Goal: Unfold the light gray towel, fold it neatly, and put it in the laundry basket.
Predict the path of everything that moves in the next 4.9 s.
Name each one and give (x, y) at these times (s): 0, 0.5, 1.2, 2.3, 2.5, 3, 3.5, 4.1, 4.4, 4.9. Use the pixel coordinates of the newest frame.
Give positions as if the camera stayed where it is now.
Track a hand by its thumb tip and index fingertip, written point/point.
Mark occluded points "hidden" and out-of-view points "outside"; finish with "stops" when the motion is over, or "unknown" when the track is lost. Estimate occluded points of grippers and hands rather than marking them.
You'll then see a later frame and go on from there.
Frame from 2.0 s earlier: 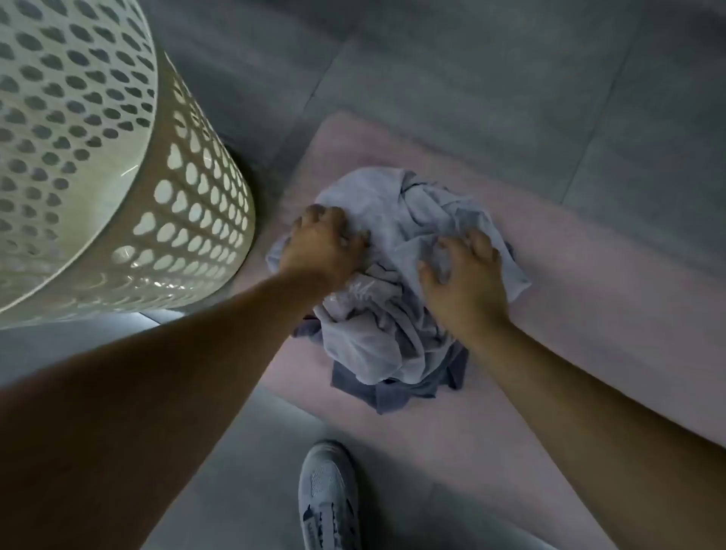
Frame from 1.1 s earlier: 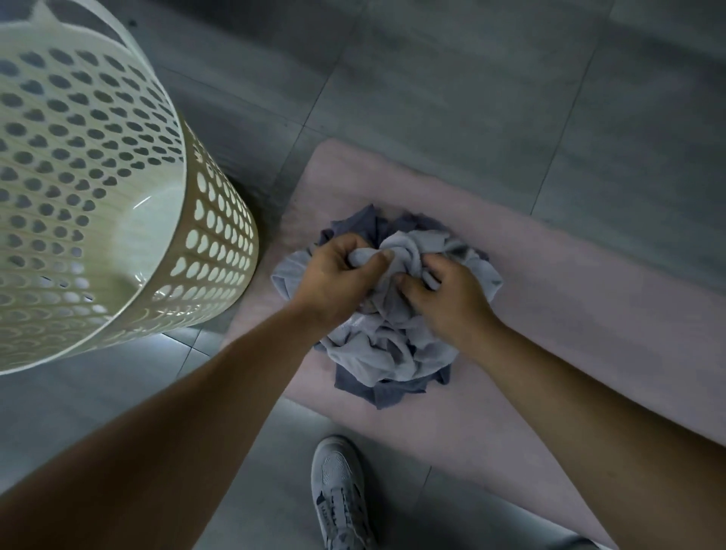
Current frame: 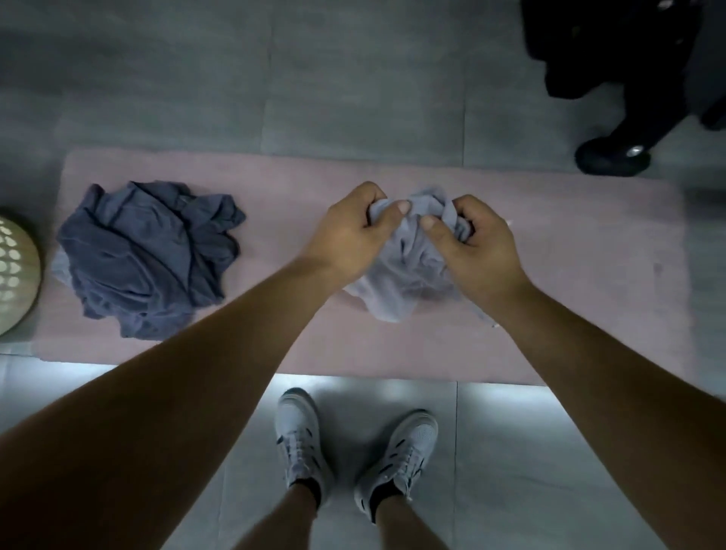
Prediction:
light gray towel: (408, 255) (414, 280) (416, 301) (409, 278) (413, 277) (405, 269) (401, 272) (388, 267) (385, 272) (381, 280)
left hand: (404, 199)/(384, 219) (404, 277)/(395, 278) (422, 271)/(421, 271) (407, 246)/(403, 236) (435, 249)/(434, 246) (402, 210)/(403, 213) (424, 210)/(420, 215) (387, 215)/(382, 215) (364, 204)/(367, 209) (361, 230)/(369, 233)
right hand: (427, 217)/(443, 234) (417, 278)/(423, 282) (421, 270)/(420, 267) (445, 252)/(447, 256) (443, 231)/(444, 237) (442, 241)/(439, 229) (435, 226)/(423, 226) (396, 190)/(397, 202) (369, 199)/(371, 201) (361, 213)/(361, 214)

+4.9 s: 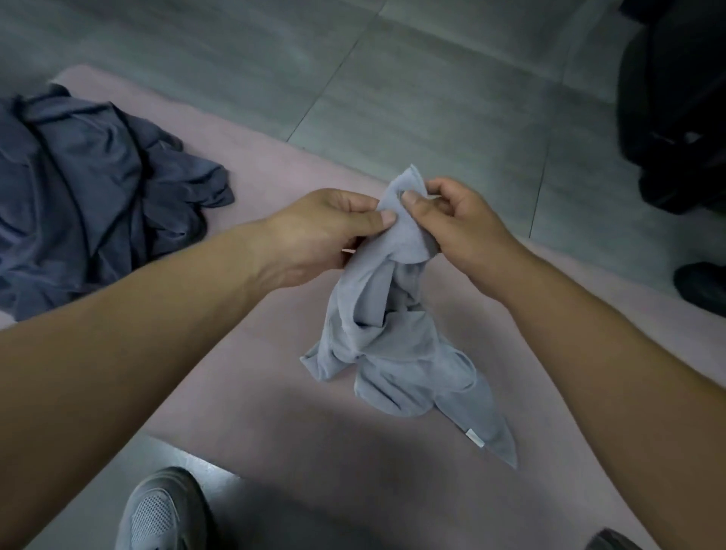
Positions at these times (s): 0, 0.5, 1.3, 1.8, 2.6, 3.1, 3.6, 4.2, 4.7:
light gray towel: (395, 327) (400, 314) (360, 292) (339, 314) (318, 322) (284, 315) (300, 319) (294, 310) (324, 293)
left hand: (393, 220)/(402, 233) (413, 239)/(405, 247) (311, 274)/(322, 271) (265, 342)/(283, 321) (169, 333)/(170, 337) (158, 339)/(145, 353) (253, 248)/(262, 245) (282, 209)/(284, 195) (300, 226)/(291, 197)
right hand: (402, 194)/(399, 201) (451, 166)/(440, 170) (443, 106)/(436, 119) (397, 127)/(391, 143) (330, 171)/(343, 182) (264, 190)/(289, 196) (299, 227)/(300, 224) (306, 218)/(300, 218) (360, 241)/(374, 264)

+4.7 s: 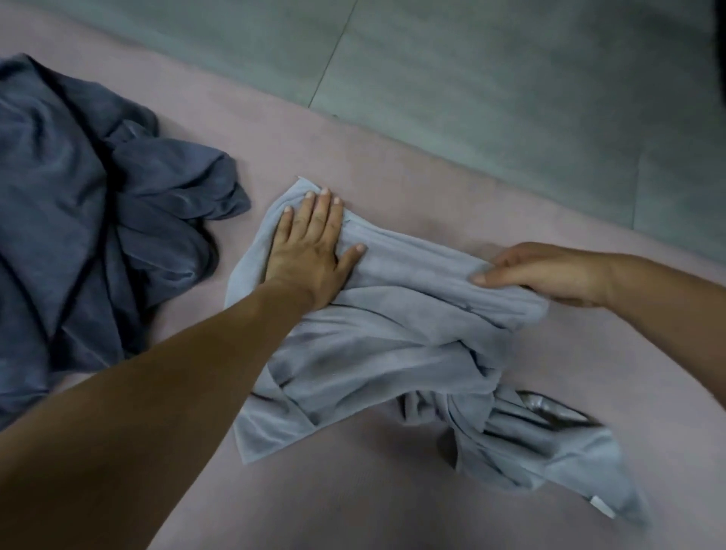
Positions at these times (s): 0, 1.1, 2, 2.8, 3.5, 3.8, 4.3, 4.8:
light gray towel: (408, 346) (489, 403) (623, 439) outside outside (624, 374) (625, 374) (651, 383)
left hand: (356, 243)/(333, 198) (550, 308)/(540, 303) outside/(712, 342) outside outside (720, 337)/(689, 303) (709, 397)/(653, 371) (693, 425)/(648, 361)
right hand: (476, 283)/(474, 300) (544, 355)/(563, 346) outside outside outside outside outside outside

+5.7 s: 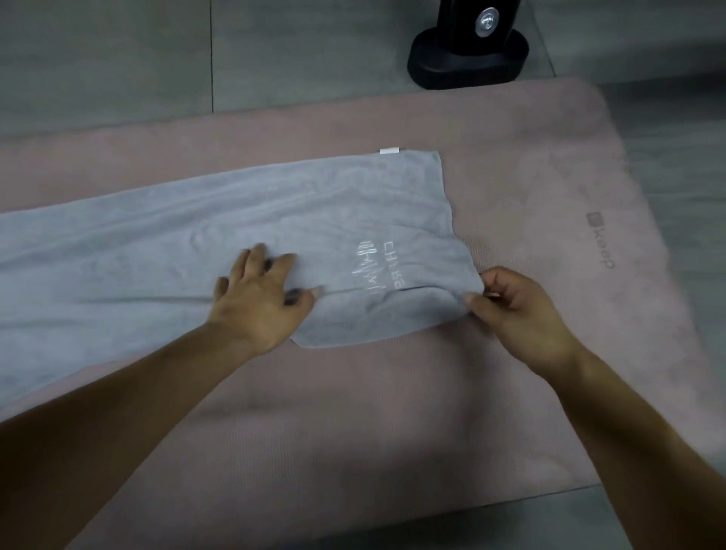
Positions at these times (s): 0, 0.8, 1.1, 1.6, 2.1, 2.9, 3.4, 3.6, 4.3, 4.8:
light gray towel: (181, 270) (201, 282) (194, 279) (195, 282) (194, 275) (141, 306) (146, 303) (134, 307) (113, 318) (90, 338)
left hand: (314, 287)/(290, 250) (336, 303)/(294, 248) (319, 284)/(283, 240) (320, 276)/(284, 230) (309, 280)/(283, 238) (277, 381)/(281, 383) (261, 358)/(268, 347) (264, 363)/(268, 358) (216, 410)/(231, 396) (119, 448)/(145, 438)
right hand: (464, 294)/(469, 298) (478, 329)/(477, 330) (442, 243)/(461, 238) (440, 140)/(447, 143) (466, 337)/(481, 353) (470, 350)/(482, 368) (473, 346)/(481, 364) (482, 346)/(452, 344) (304, 416)/(305, 421) (183, 462)/(184, 478)

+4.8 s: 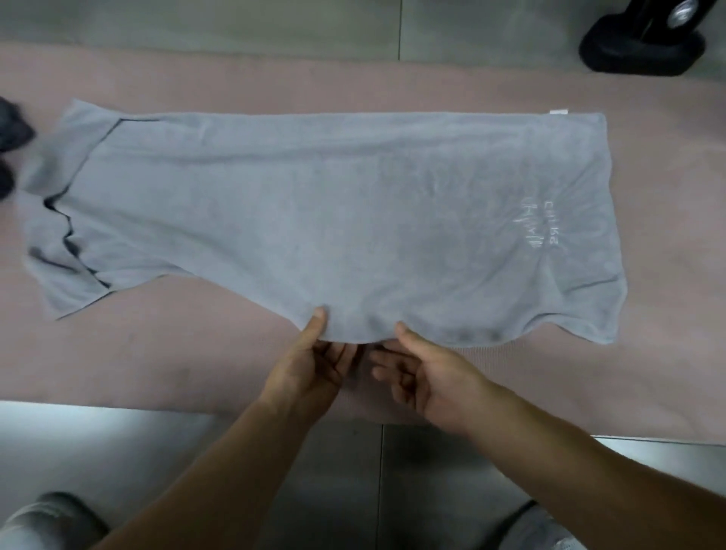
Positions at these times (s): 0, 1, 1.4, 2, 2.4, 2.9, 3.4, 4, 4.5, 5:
light gray towel: (329, 215) (264, 214) (254, 216) (227, 207) (215, 221) (195, 234) (169, 225) (146, 226) (144, 234) (171, 233)
left hand: (331, 310)/(346, 309) (202, 307)/(222, 305) (150, 285)/(167, 277) (69, 296)/(47, 309) (52, 300)/(35, 314) outside (0, 317)/outside outside (38, 286)/(39, 292) (34, 287)/(33, 290)
right hand: (391, 328)/(377, 346) (232, 306)/(226, 341) (250, 315)/(246, 322) (148, 312)/(157, 306) (164, 320)/(169, 306) (85, 197)/(90, 205) (87, 90)/(97, 90) (93, 129)/(92, 132) unknown

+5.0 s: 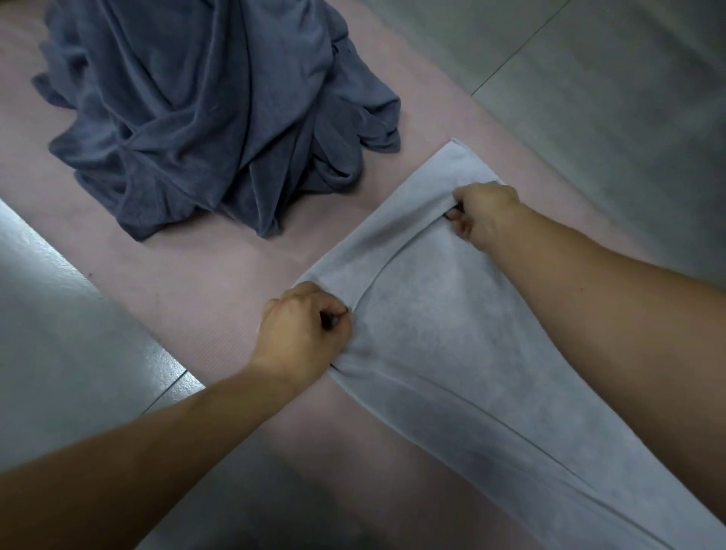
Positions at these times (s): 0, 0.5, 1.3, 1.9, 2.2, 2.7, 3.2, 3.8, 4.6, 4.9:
light gray towel: (516, 380) (524, 387) (507, 372) (547, 380) (633, 437) outside outside outside outside (692, 509)
left hand: (343, 321)/(344, 326) (348, 340)/(327, 343) (284, 323)/(273, 310) (282, 297)/(266, 312) (388, 351)/(377, 358) outside outside outside outside outside
right hand: (454, 193)/(460, 189) (481, 189)/(496, 195) (481, 168)/(487, 162) (517, 111)/(520, 107) (592, 144)/(592, 136) outside outside outside outside outside

